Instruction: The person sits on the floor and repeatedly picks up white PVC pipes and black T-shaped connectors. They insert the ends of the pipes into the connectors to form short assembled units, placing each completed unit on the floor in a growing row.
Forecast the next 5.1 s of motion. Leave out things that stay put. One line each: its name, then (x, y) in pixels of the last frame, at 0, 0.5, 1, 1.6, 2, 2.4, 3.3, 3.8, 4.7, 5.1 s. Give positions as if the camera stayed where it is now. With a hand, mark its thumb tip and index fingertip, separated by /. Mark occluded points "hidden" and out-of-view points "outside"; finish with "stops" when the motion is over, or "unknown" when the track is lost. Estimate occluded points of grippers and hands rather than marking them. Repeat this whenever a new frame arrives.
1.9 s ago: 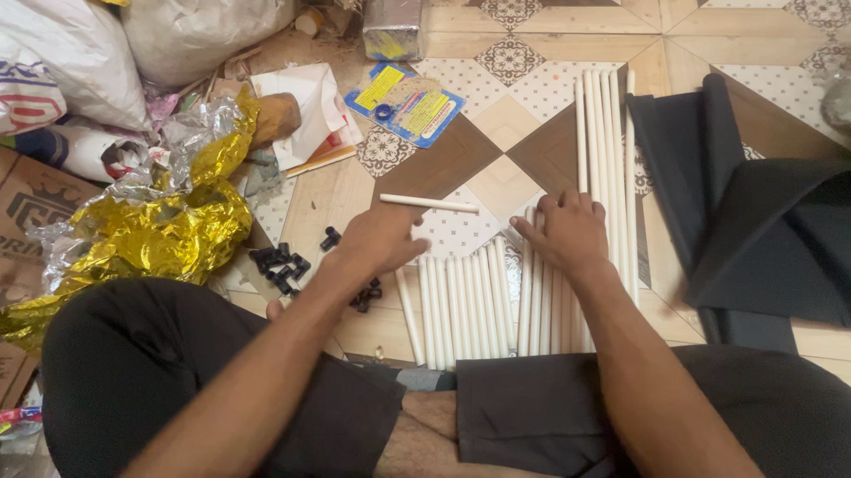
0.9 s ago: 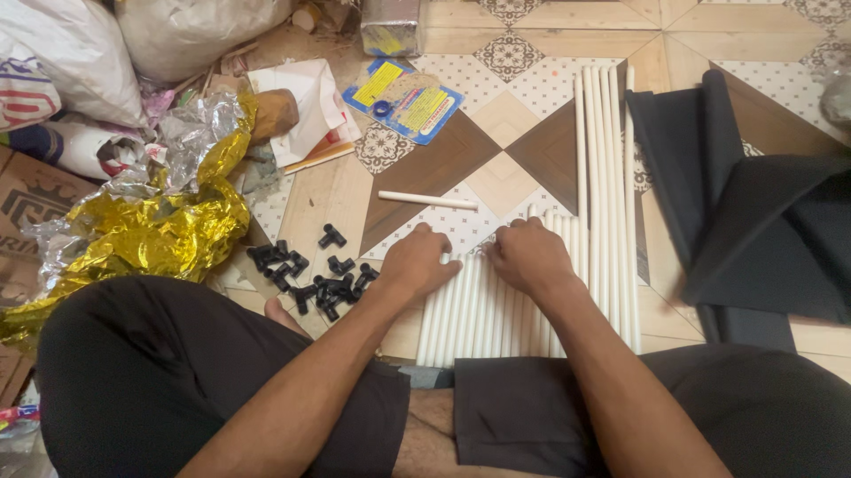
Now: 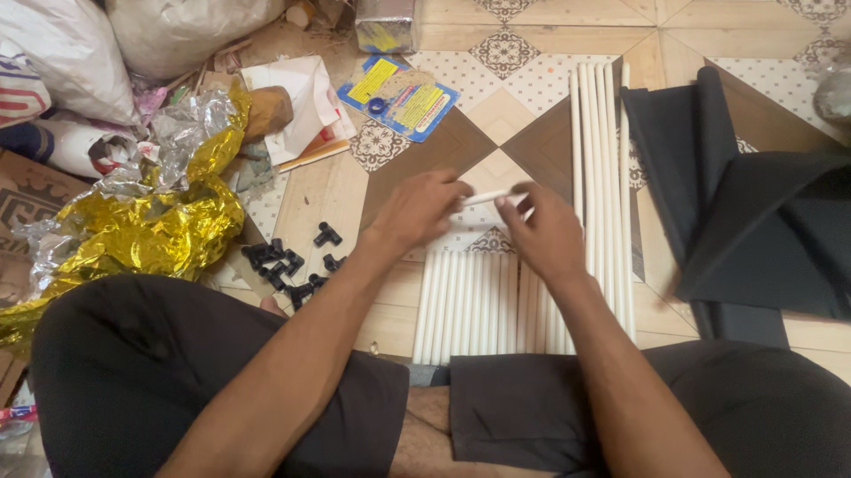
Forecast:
short white PVC pipe: (476, 199) (504, 246) (475, 272) (682, 271) (737, 183) (668, 191) (647, 182) (647, 181) (642, 179) (633, 191)
left hand: (453, 210)/(466, 199) (491, 239)/(486, 227) (447, 249)/(463, 244) (450, 256)/(463, 248) (468, 245)/(473, 238) (454, 250)/(448, 236) (513, 228)/(535, 211) (524, 228)/(555, 206) (551, 235)/(573, 209) (569, 232)/(576, 211)
right hand: (503, 200)/(514, 200) (543, 235)/(553, 257) (512, 257)/(525, 274) (719, 256)/(742, 271) (761, 234)/(760, 262) (672, 197)/(677, 221) (657, 196)/(648, 214) (658, 195)/(645, 214) (653, 194)/(644, 216) (646, 204)/(631, 228)

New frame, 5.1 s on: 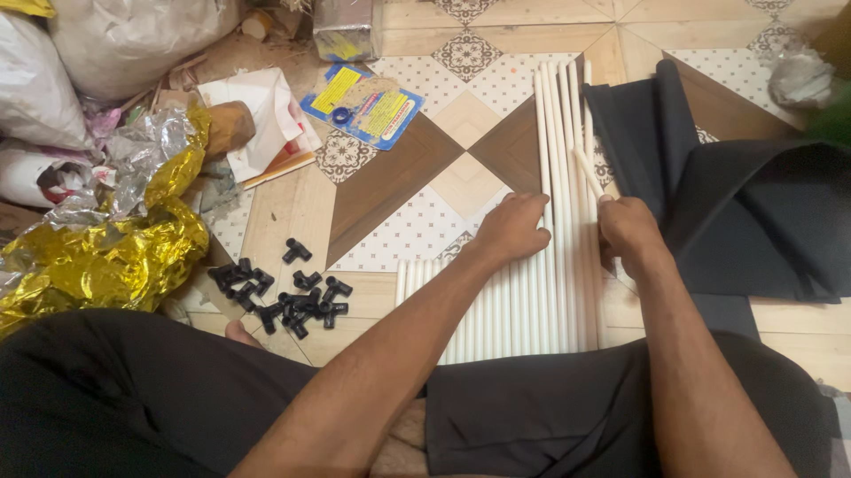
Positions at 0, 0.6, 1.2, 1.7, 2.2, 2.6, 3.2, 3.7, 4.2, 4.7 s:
short white PVC pipe: (596, 189) (593, 175) (557, 177) (561, 186) (568, 192) (570, 157) (383, 200) (379, 299) (391, 310) (391, 310)
left hand: (536, 233)/(542, 210) (533, 234)/(536, 214) (565, 257)/(562, 228) (591, 275)/(586, 237) (603, 300)/(596, 251) (544, 253)/(536, 234) (389, 216)/(394, 222) (374, 299)/(366, 304) (380, 302)/(370, 312) (332, 267)/(327, 266)
right hand: (609, 201)/(596, 225) (603, 186)/(606, 198) (583, 195)/(584, 209) (583, 199)/(586, 214) (593, 209)/(599, 227) (588, 191)/(576, 213) (453, 249)/(455, 264) (458, 266)/(468, 262) (462, 268)/(471, 264) (466, 265)/(476, 262)

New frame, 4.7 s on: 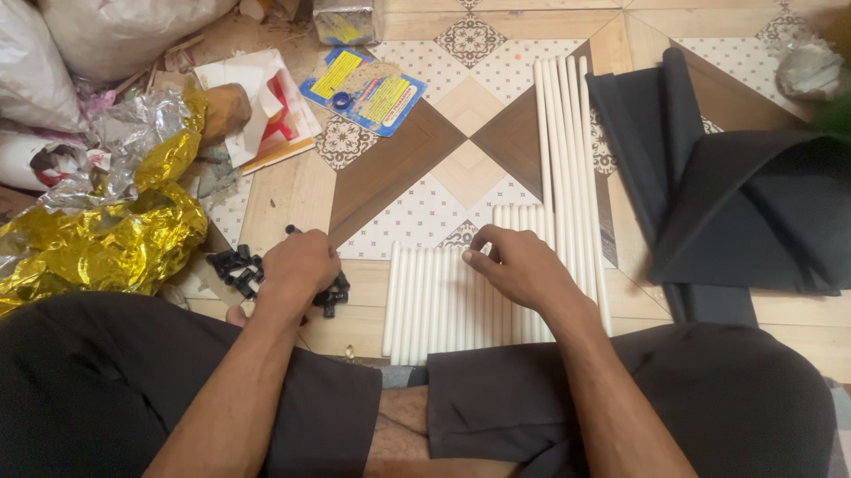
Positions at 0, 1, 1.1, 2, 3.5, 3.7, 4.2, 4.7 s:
short white PVC pipe: (391, 299) (391, 299) (391, 299) (383, 306) (424, 211) (425, 209) (435, 214) (441, 216)
black three-way connector: (339, 281) (356, 225) (362, 228) (364, 228) (364, 165) (365, 158) (376, 165) (384, 172)
left hand: (332, 256)/(326, 254) (362, 227)/(368, 224) (360, 219)/(367, 221) (384, 243)/(373, 250) (334, 152)/(356, 156) (337, 152)/(357, 150) (363, 169)/(371, 148) (374, 174)/(380, 157)
right hand: (468, 254)/(478, 251) (494, 245)/(494, 242) (494, 244)/(493, 240) (475, 240)/(479, 241) (434, 224)/(439, 225) (435, 224)/(440, 223) (444, 226)/(450, 223) (449, 226)/(457, 223)

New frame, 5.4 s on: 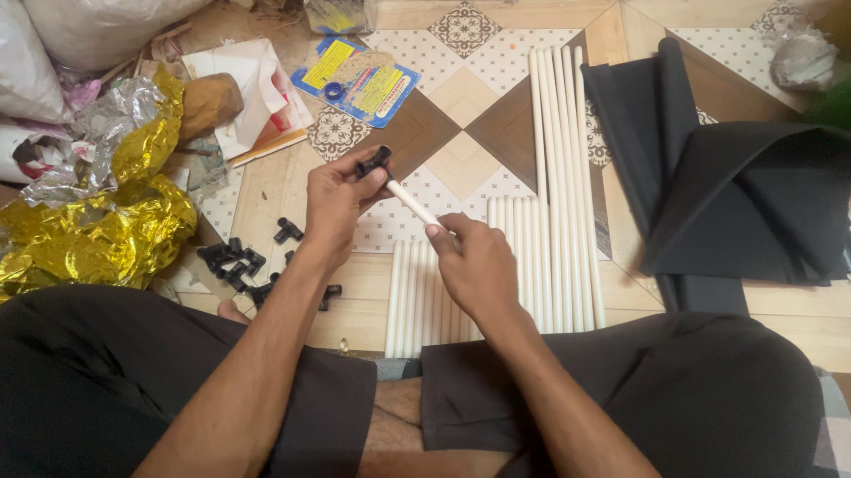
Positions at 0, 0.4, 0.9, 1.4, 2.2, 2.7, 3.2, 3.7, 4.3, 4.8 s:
short white PVC pipe: (428, 218) (424, 233) (415, 234) (410, 252) (359, 296) stops
short white PVC pipe: (394, 299) (394, 299) (394, 299) (394, 299) (394, 299) (394, 299) (394, 299) (398, 244) (465, 210) (451, 208)
black three-way connector: (375, 162) (386, 159) (384, 188) (366, 175) (370, 229) stops
black three-way connector: (287, 231) (287, 231) (287, 231) (287, 231) (287, 231) (287, 231) (287, 231) hidden hidden (363, 162)
left hand: (382, 173)/(385, 151) (391, 171)/(394, 146) (381, 161)/(394, 180) (383, 172)/(386, 163) (367, 240)/(367, 222) (400, 258)/(397, 239) (402, 244)/(394, 235) (372, 184)/(367, 186) (287, 222)/(276, 212) (353, 157)/(364, 158)
right hand: (430, 225)/(437, 226) (437, 227)/(423, 254) (421, 230)/(415, 258) (434, 230)/(419, 249) (447, 225)/(437, 235) (449, 225)/(439, 232) (448, 225)/(440, 232) (386, 260)/(384, 247) (448, 218)/(443, 232) (445, 214)/(435, 234)

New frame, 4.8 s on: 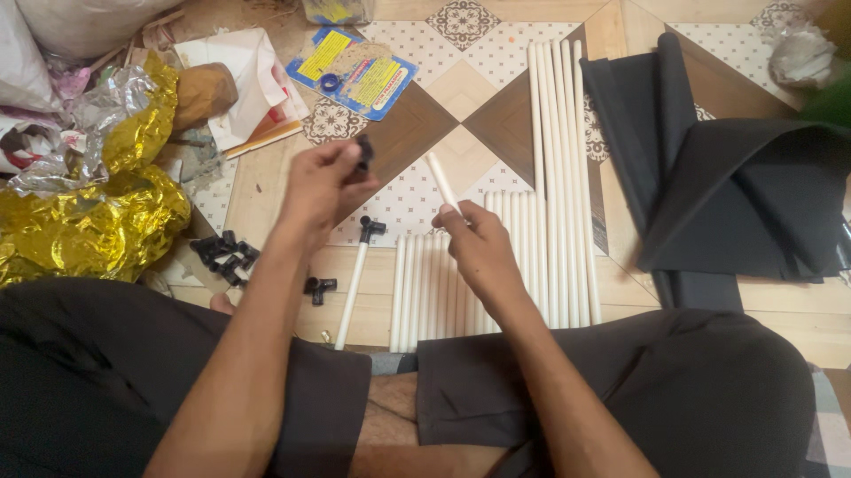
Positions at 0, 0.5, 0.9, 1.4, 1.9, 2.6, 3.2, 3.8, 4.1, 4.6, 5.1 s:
short white PVC pipe: (451, 202) (431, 213) (436, 213) (440, 225) (446, 244) (432, 223) (390, 276) (372, 292) stops
black three-way connector: (362, 154) (378, 147) (392, 151) (400, 176) (414, 176) (399, 166) (372, 205) (397, 226) stops
left hand: (352, 149)/(363, 150) (371, 151)/(378, 143) (389, 159)/(392, 149) (393, 153)/(396, 169) (405, 158)/(407, 168) (381, 160)/(392, 152) (381, 188)/(372, 191) (368, 207)/(357, 199) (311, 241)/(304, 219) (298, 225)/(293, 222) (315, 241)/(308, 228)
right hand: (445, 208)/(434, 229) (431, 223)/(427, 237) (433, 218)/(432, 230) (438, 224)/(448, 245) (451, 221)/(454, 260) (435, 206)/(436, 252) (448, 207)/(443, 228) (445, 212)/(437, 234) (448, 211)/(439, 233) (444, 214)/(438, 235) (442, 216)/(436, 236)

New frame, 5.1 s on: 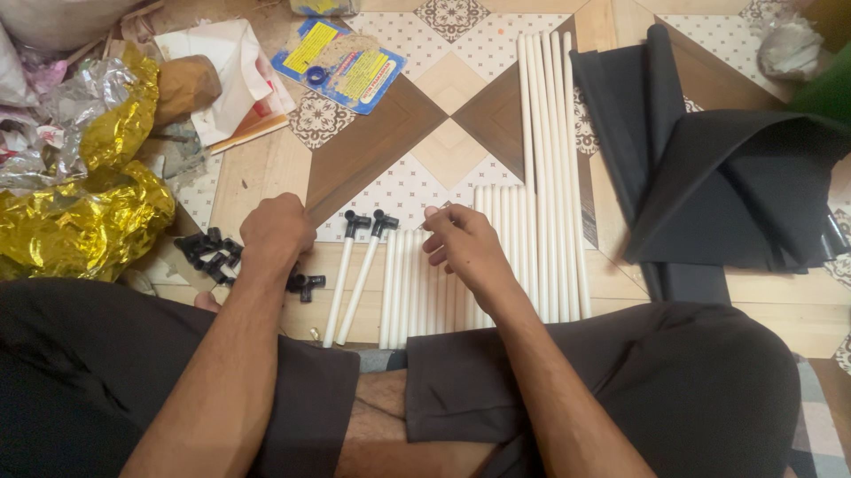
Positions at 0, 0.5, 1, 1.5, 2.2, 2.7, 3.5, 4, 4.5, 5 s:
short white PVC pipe: (388, 289) (388, 289) (388, 289) (388, 289) (385, 291) (386, 268) (440, 239) (442, 220) (427, 211) (427, 212)
black three-way connector: hidden (305, 228) (393, 216) (435, 208) (439, 207) (404, 219) (427, 198) (395, 170) (383, 170) (379, 181)
left hand: (302, 237)/(295, 224) (311, 220)/(305, 208) (398, 194)/(393, 182) (387, 235)/(381, 225) (399, 237)/(377, 228) (398, 190)/(390, 185) (418, 193)/(427, 185) (392, 174)/(402, 169) (390, 178)/(402, 166) (395, 199)/(402, 178)
right hand: (429, 210)/(424, 231) (430, 209)/(424, 229) (399, 220)/(399, 217) (446, 203)/(437, 202) (451, 201)/(442, 205) (420, 217)/(390, 221) (439, 192)/(419, 210) (456, 181)/(416, 204) (420, 197)/(417, 216) (420, 197)/(417, 215)

